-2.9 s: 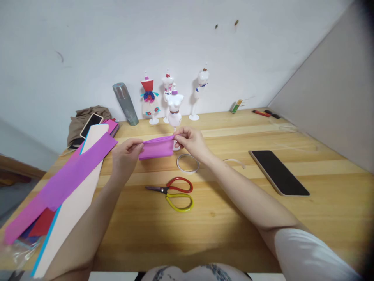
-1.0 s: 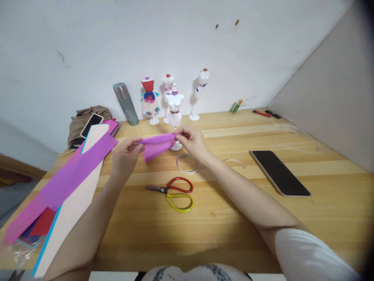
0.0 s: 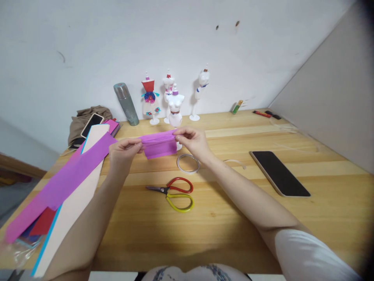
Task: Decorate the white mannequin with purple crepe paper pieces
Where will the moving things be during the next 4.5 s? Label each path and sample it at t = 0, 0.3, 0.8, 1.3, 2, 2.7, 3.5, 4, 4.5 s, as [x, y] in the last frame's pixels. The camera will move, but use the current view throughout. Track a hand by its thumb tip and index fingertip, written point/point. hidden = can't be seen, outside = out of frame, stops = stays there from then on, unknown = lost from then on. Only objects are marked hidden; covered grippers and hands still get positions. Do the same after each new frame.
pleated purple crepe paper piece: [160, 144] [160, 147] [160, 147] [160, 146] [160, 148] [161, 148] [161, 150] stops
left hand: [142, 143]/[141, 141] [143, 143]/[141, 142] [143, 143]/[140, 142] [141, 144]/[142, 138] [140, 144]/[143, 142] [144, 144]/[144, 143] [142, 148]/[148, 146] [144, 152]/[148, 139] [160, 154]/[157, 147]
right hand: [174, 136]/[173, 135] [174, 136]/[175, 134] [175, 136]/[175, 134] [175, 135]/[175, 132] [176, 136]/[171, 135] [176, 136]/[173, 137] [174, 139]/[173, 139] [173, 141]/[171, 141] [171, 143]/[169, 144]

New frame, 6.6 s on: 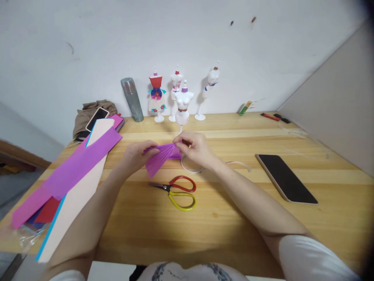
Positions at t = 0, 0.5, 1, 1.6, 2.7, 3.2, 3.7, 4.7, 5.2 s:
pleated purple crepe paper piece: [162, 155] [162, 153] [163, 155] [162, 155] [161, 158] [160, 158] [161, 157] [164, 152] [177, 175]
left hand: [156, 148]/[158, 149] [152, 145]/[156, 143] [157, 147]/[160, 146] [153, 147]/[152, 149] [154, 150]/[155, 151] [152, 148]/[153, 151] [145, 151]/[144, 153] [130, 129]/[134, 131] [150, 143]/[152, 147]
right hand: [176, 143]/[174, 147] [178, 142]/[175, 145] [176, 144]/[173, 149] [176, 143]/[174, 149] [174, 146]/[171, 151] [175, 144]/[173, 149] [178, 143]/[175, 146] [181, 137]/[180, 138] [183, 152]/[181, 153]

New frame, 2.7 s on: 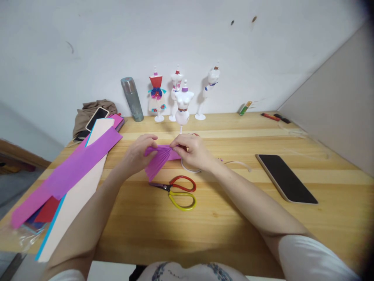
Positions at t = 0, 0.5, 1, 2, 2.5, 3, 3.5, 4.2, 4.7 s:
pleated purple crepe paper piece: [161, 158] [160, 158] [161, 157] [164, 152] [177, 175] [171, 166] [166, 154] [167, 151] [167, 149]
left hand: [154, 150]/[155, 151] [152, 147]/[153, 151] [145, 151]/[144, 153] [130, 129]/[134, 131] [150, 143]/[152, 147] [153, 144]/[154, 148] [168, 159]/[166, 139] [159, 151]/[159, 136] [155, 146]/[156, 133]
right hand: [175, 146]/[171, 151] [176, 144]/[173, 149] [178, 142]/[175, 146] [181, 137]/[180, 138] [183, 152]/[181, 153] [185, 146]/[184, 148] [176, 146]/[173, 151] [184, 137]/[181, 139] [186, 134]/[185, 134]

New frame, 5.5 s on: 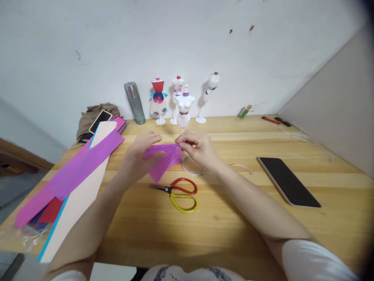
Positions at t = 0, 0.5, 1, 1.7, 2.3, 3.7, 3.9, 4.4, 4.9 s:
pleated purple crepe paper piece: [165, 158] [167, 157] [169, 156] [168, 158] [169, 158] [167, 143] [168, 144] stops
left hand: [162, 150]/[161, 140] [148, 138]/[148, 145] [150, 144]/[153, 147] [156, 144]/[155, 140] [157, 144]/[155, 149] [165, 152]/[160, 153] [161, 149]/[158, 150] [156, 144]/[151, 144] [154, 144]/[152, 141]
right hand: [179, 144]/[177, 147] [188, 139]/[189, 138] [189, 136]/[190, 135] [188, 138]/[189, 137] [189, 138]/[189, 137] [189, 132]/[188, 131] stops

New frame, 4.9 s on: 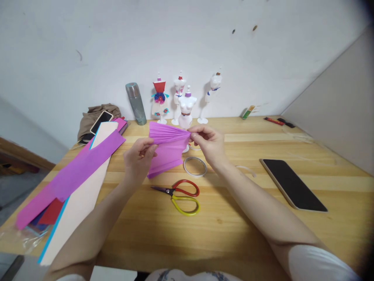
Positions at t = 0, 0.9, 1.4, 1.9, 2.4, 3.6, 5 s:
left hand: [156, 145]/[153, 142] [154, 145]/[153, 142] [152, 144]/[153, 146] [153, 145]/[157, 150] [152, 145]/[156, 152] [150, 144]/[151, 147] [151, 145]/[151, 150]

